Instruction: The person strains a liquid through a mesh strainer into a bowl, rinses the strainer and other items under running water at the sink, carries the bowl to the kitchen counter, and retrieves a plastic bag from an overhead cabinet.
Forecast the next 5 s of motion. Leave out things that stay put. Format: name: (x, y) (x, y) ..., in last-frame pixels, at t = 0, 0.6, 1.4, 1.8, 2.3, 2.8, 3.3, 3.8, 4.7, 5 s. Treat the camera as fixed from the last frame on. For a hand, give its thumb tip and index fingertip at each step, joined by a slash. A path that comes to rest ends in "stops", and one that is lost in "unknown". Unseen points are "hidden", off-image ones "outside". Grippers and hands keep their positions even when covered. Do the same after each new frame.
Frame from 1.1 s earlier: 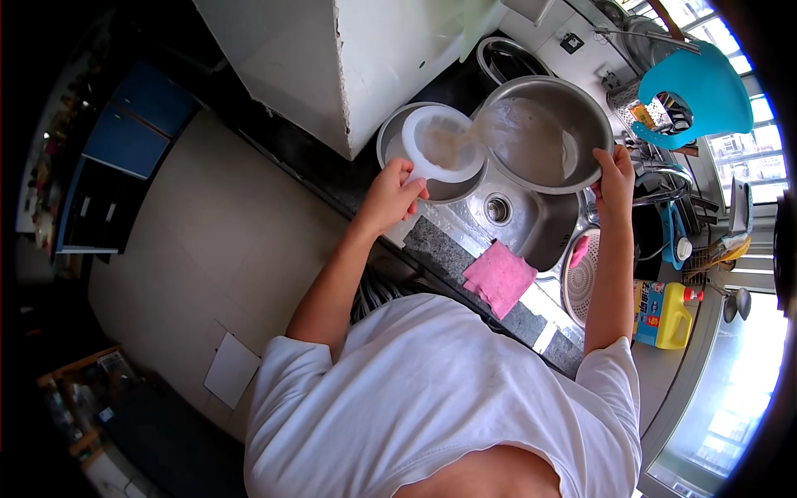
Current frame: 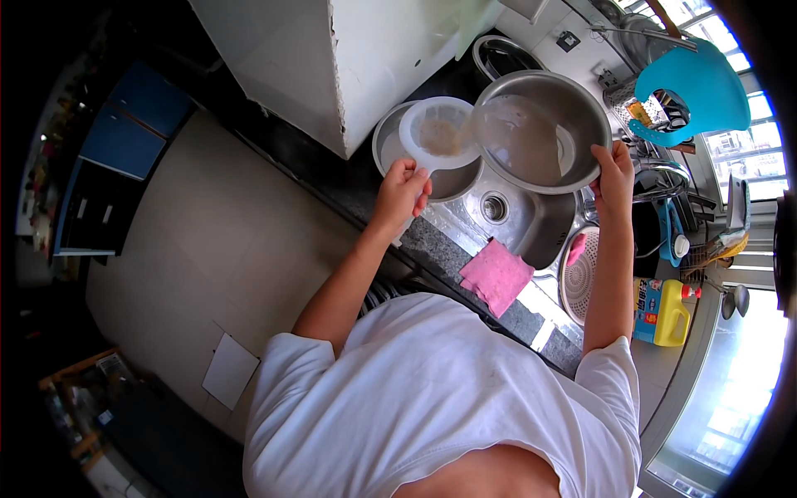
white mesh strainer: (441, 132) (442, 141) (432, 142) (431, 142) (433, 142) (438, 142) (443, 139) (449, 133) (457, 159) (453, 160)
wide-rimmed steel bowl: (542, 132) (544, 133) (545, 131) (546, 129) (546, 130) (547, 134) (540, 160) (531, 249) (520, 278) (522, 277)
right hand: (596, 146)/(605, 153) (599, 145)/(605, 151) (601, 144)/(610, 152) (603, 142)/(614, 152) (603, 142)/(612, 152) (602, 146)/(612, 156) (584, 185)/(591, 194) (564, 272)/(569, 277) (546, 298)/(548, 298) (550, 297)/(547, 302)

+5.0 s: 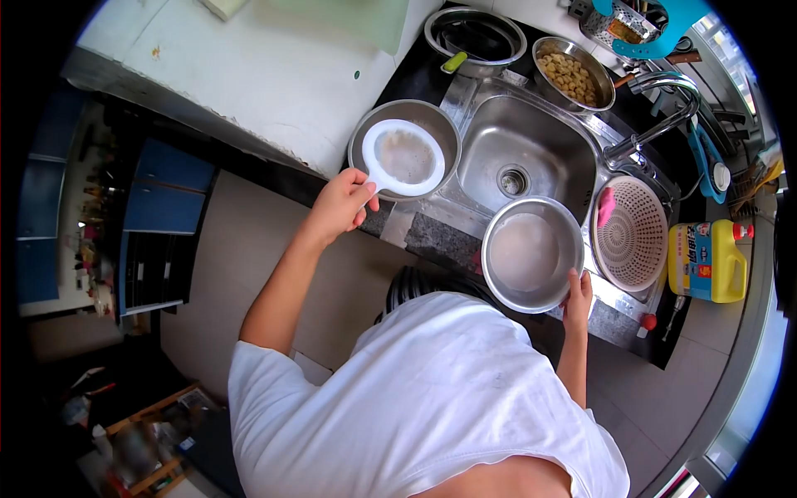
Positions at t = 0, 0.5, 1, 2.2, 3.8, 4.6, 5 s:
white mesh strainer: (403, 157) (395, 132) (401, 122) (389, 147) (414, 132) (392, 134) (381, 118)
left hand: (375, 184)/(374, 190) (375, 182)/(379, 184) (387, 177)/(394, 179) (362, 179)/(365, 185) (379, 178)/(390, 178) (364, 172)/(370, 178) (358, 172)/(368, 172)
right hand: (573, 270)/(571, 275) (611, 264)/(604, 271) (612, 256)/(606, 263) (617, 238)/(610, 243) stops

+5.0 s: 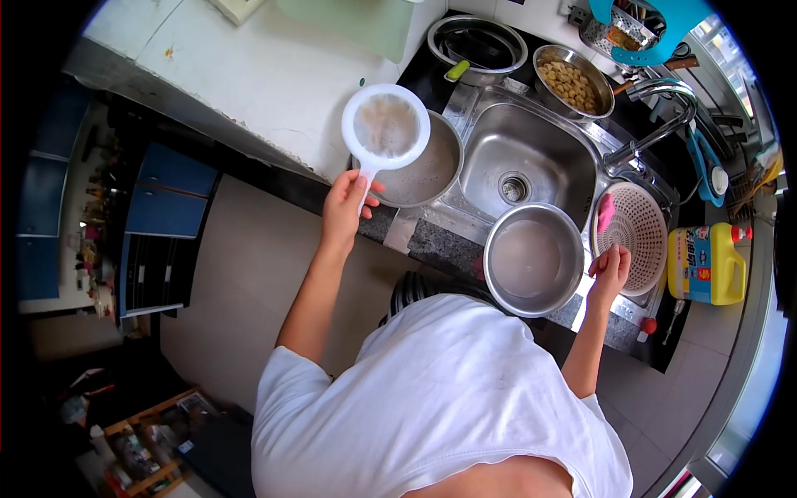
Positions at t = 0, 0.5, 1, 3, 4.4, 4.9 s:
white mesh strainer: (386, 126) (388, 120) (404, 123) (401, 128) (398, 140) (395, 148)
left hand: (364, 178)/(373, 178) (373, 183)/(380, 179) (383, 184)/(391, 182) (366, 182)/(368, 176) (371, 177)/(377, 182) (373, 186)/(373, 189)

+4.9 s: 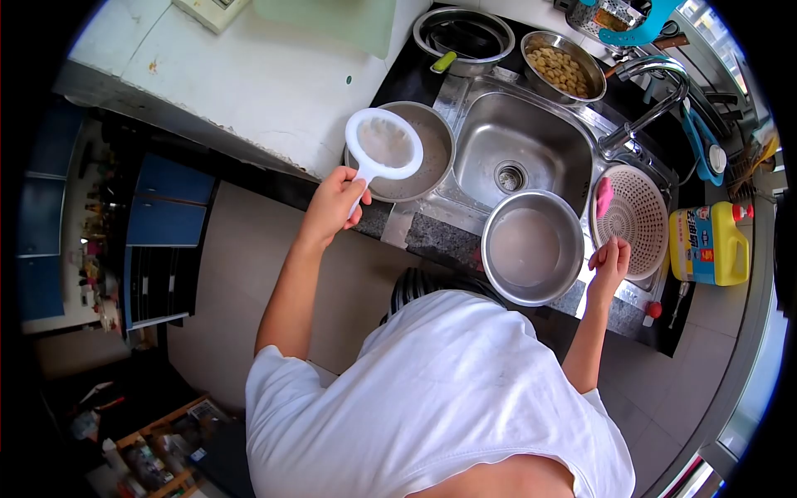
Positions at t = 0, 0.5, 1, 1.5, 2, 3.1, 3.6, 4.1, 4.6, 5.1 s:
white mesh strainer: (384, 143) (384, 133) (389, 127) (387, 131) (387, 130) (387, 110) (420, 117) (533, 131) (555, 135) (536, 145)
left hand: (364, 182)/(364, 185) (361, 179)/(362, 180) (374, 179)/(376, 183) (377, 181)/(380, 185) (377, 181)/(380, 184) (353, 160)/(360, 170) (393, 160)/(397, 165) (495, 149)/(499, 141) (515, 158)/(519, 139) (505, 170)/(504, 157)
right hand: (615, 238)/(611, 245) (616, 240)/(611, 247) (614, 243)/(609, 249) (616, 242)/(612, 248) (618, 244)/(613, 250) (616, 242)/(611, 248) (619, 244)/(613, 249) (638, 191)/(636, 194) (649, 156)/(646, 161) (648, 156)/(646, 160)

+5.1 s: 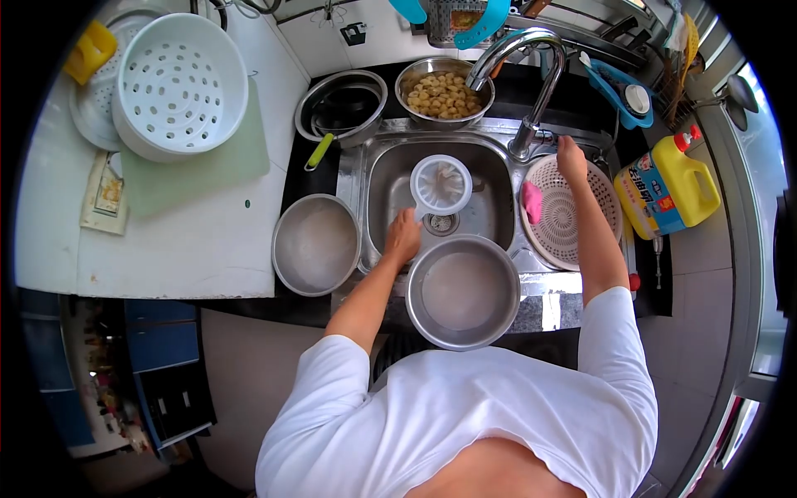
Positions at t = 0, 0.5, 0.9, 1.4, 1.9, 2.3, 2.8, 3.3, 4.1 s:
white mesh strainer: (441, 184) (438, 188) (430, 200) (428, 162) (432, 193) (444, 190) (410, 175) (411, 151) (443, 185)
left hand: (419, 222)/(414, 210) (412, 219)/(404, 209) (402, 226)/(396, 217) (408, 206)/(399, 197) (403, 228)/(398, 218) (414, 223)/(409, 212) (380, 214)/(375, 204) (383, 193)/(378, 188) (416, 217)/(409, 211)

